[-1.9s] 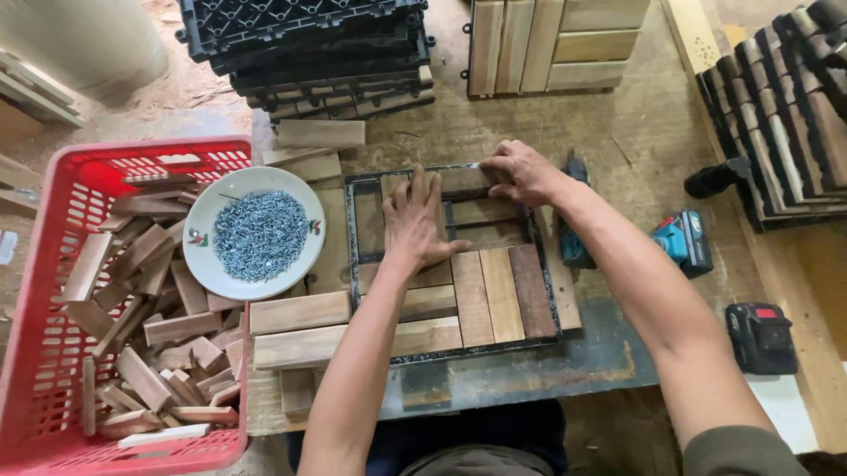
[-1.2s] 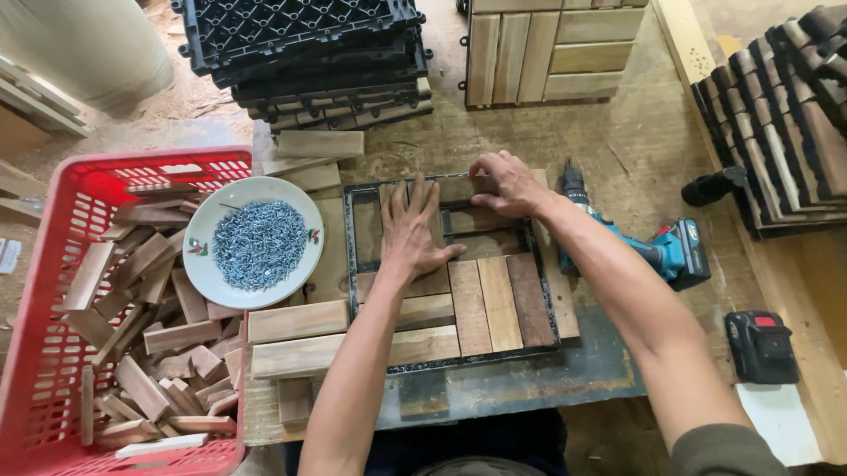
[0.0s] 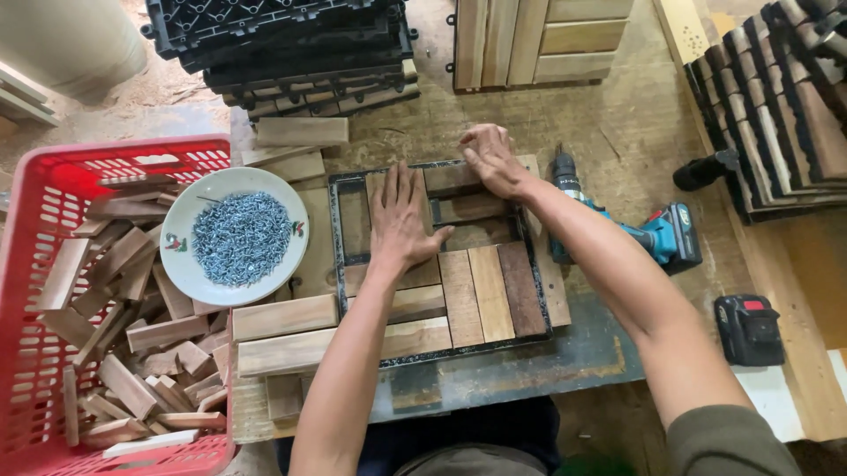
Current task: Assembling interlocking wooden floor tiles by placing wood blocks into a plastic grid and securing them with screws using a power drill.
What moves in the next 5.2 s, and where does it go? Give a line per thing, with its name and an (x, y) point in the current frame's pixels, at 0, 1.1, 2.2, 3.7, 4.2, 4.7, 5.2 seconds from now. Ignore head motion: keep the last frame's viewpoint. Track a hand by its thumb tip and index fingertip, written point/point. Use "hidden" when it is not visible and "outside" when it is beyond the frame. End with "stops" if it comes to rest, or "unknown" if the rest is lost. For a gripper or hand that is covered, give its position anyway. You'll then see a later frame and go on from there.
tan wooden slat: (285, 317) (285, 317) (419, 239) (461, 205) (469, 205) (472, 204) (466, 210)
pale streaked wooden slat: (285, 353) (285, 353) (296, 347) (363, 264) (361, 265) (355, 273) (355, 273)
left hand: (455, 232)/(418, 173) (383, 265)/(375, 229) (344, 361)/(332, 324) (420, 267)/(406, 236) (445, 244)/(431, 208) (446, 221)/(428, 195) (438, 225)/(430, 198)
right hand: (465, 151)/(463, 141) (396, 227)/(394, 221) (441, 267)/(410, 231) (474, 225)/(464, 201) (454, 244)/(465, 198) (505, 239)/(503, 199) (485, 219)/(481, 183)

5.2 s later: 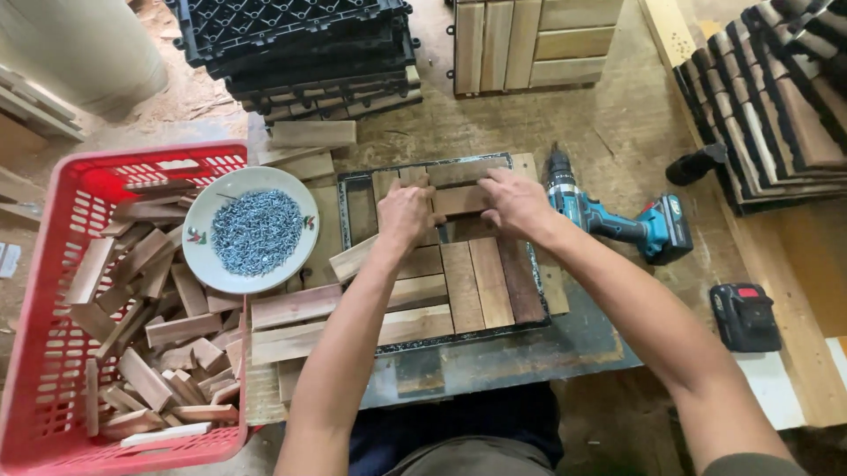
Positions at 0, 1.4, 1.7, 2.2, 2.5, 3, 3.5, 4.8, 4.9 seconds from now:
pale streaked wooden slat: (360, 258) (360, 258) (360, 258) (360, 258) (360, 258) (360, 258) (360, 258) (476, 225) (476, 225)
left hand: (440, 222)/(433, 197) (439, 229)/(414, 190) (440, 231)/(422, 192) (444, 223)/(425, 185) (448, 223)/(430, 186) (443, 220)/(420, 180) (424, 205)/(406, 180) (442, 247)/(432, 207) (443, 248)/(430, 213)
right hand: (486, 217)/(481, 182) (499, 190)/(507, 182) (507, 192)/(508, 182) (513, 189)/(511, 178) (505, 163)/(503, 154) (490, 113)/(487, 127) (448, 170)/(454, 148) (500, 237)/(492, 213) (499, 239)/(497, 209)

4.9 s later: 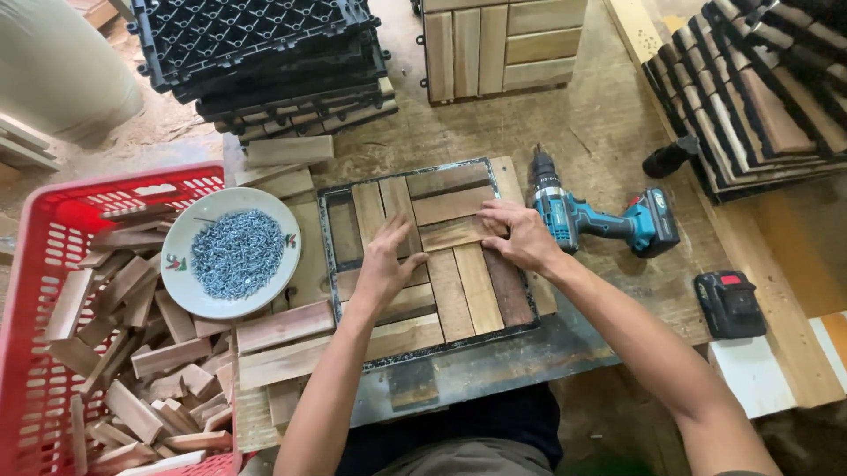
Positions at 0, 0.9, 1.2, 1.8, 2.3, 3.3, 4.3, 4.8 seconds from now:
pale streaked wooden slat: (457, 233) (454, 225) (454, 223) (458, 215) (436, 235) stops
left hand: (427, 256)/(412, 222) (426, 254)/(416, 224) (425, 253)/(418, 224) (437, 281)/(423, 237) (434, 279)/(426, 237) (445, 287)/(429, 235) (461, 310)/(420, 229) (445, 294)/(396, 217)
right hand: (484, 243)/(479, 213) (485, 237)/(501, 208) (484, 232)/(498, 208) (433, 284)/(430, 240) (449, 280)/(431, 241) (441, 191)/(444, 138) (440, 172)/(460, 116) (406, 161)/(419, 105)

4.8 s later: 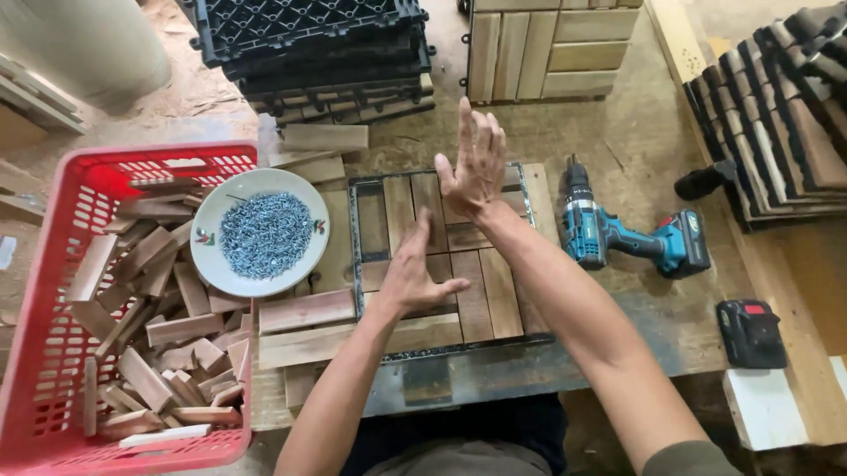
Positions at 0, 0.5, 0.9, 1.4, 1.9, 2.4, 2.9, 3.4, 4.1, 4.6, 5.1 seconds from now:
pinkish wooden slat: (307, 311) (307, 311) (307, 311) (307, 311) (299, 318) (365, 268) (384, 261) (388, 261) (391, 261) (375, 230) (369, 207)
light wooden slat: (307, 345) (307, 345) (307, 345) (307, 345) (318, 357) (295, 341) (316, 322) (299, 322) (311, 336) (309, 318) (309, 318)
left hand: (470, 291)/(427, 210) (456, 291)/(396, 204) (428, 319)/(379, 241) (338, 376)/(304, 295) (344, 368)/(321, 332) (273, 311)/(334, 289) (300, 291)/(344, 275) (360, 321)/(334, 300) (333, 304)/(343, 306) (362, 277)/(343, 247) (365, 207)/(358, 172)
right hand: (442, 155)/(463, 100) (442, 151)/(466, 100) (445, 174)/(465, 133) (433, 229)/(431, 207) (338, 320)/(336, 299) (413, 260)/(386, 256) (429, 262)/(404, 250) (431, 266)/(407, 252) (432, 269)/(409, 253) (378, 271)/(389, 230) (375, 214)/(382, 174)

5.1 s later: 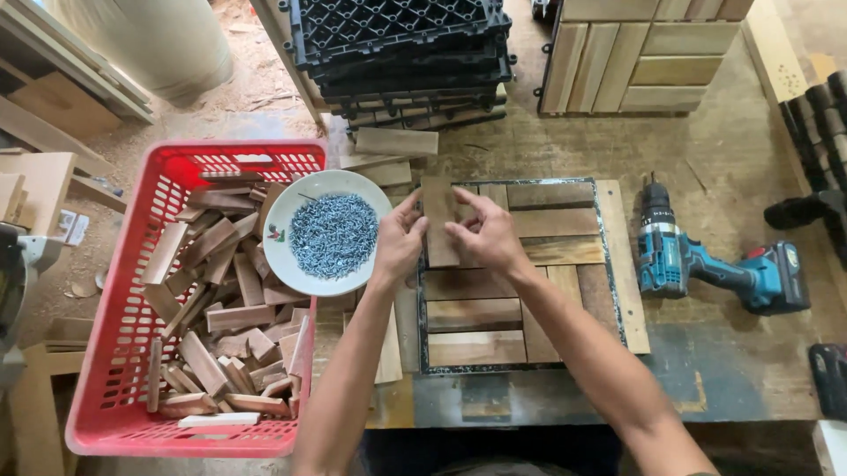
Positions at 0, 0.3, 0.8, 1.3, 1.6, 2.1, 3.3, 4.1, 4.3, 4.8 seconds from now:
left hand: (432, 219)/(427, 184) (427, 223)/(433, 199) (434, 235)/(432, 220) (445, 258)/(434, 227) (442, 265)/(434, 234) (461, 235)/(432, 202) (506, 227)/(491, 192) (494, 226)/(482, 193) (503, 227)/(481, 193) (511, 233)/(488, 183)
right hand: (443, 227)/(453, 187) (443, 227)/(452, 202) (439, 224)/(443, 199) (448, 253)/(440, 210) (442, 250)/(432, 201) (548, 205)/(567, 174) (538, 227)/(549, 190) (496, 194)/(515, 153) (495, 202)/(511, 173) (501, 202)/(497, 187)

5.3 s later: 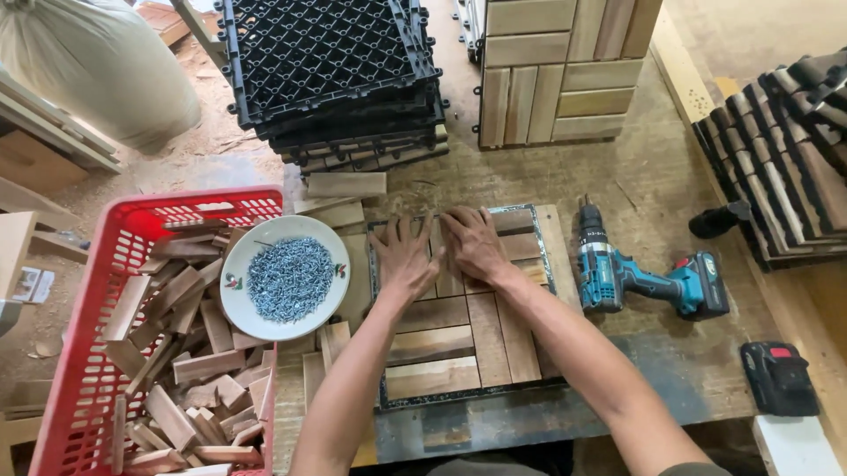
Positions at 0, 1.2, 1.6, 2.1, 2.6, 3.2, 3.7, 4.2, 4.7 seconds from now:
black plastic grid base: (327, 50) (327, 50) (327, 50) (315, 34) (369, 108) (454, 278) (455, 295) (456, 311) (463, 305)
left hand: (443, 246)/(432, 215) (436, 248)/(420, 217) (409, 213)/(383, 181) (305, 129)/(287, 95) (297, 205)/(309, 186) (332, 316)/(362, 261) (364, 327)/(360, 266) (400, 277)/(352, 250) (410, 272)/(375, 246)
right hand: (447, 235)/(440, 217) (440, 241)/(436, 217) (444, 192)/(446, 172) (397, 90)/(394, 69) (463, 263)/(470, 223) (441, 400)/(442, 378) (508, 270)/(532, 241) (516, 337)/(544, 307) (520, 334)/(543, 301)

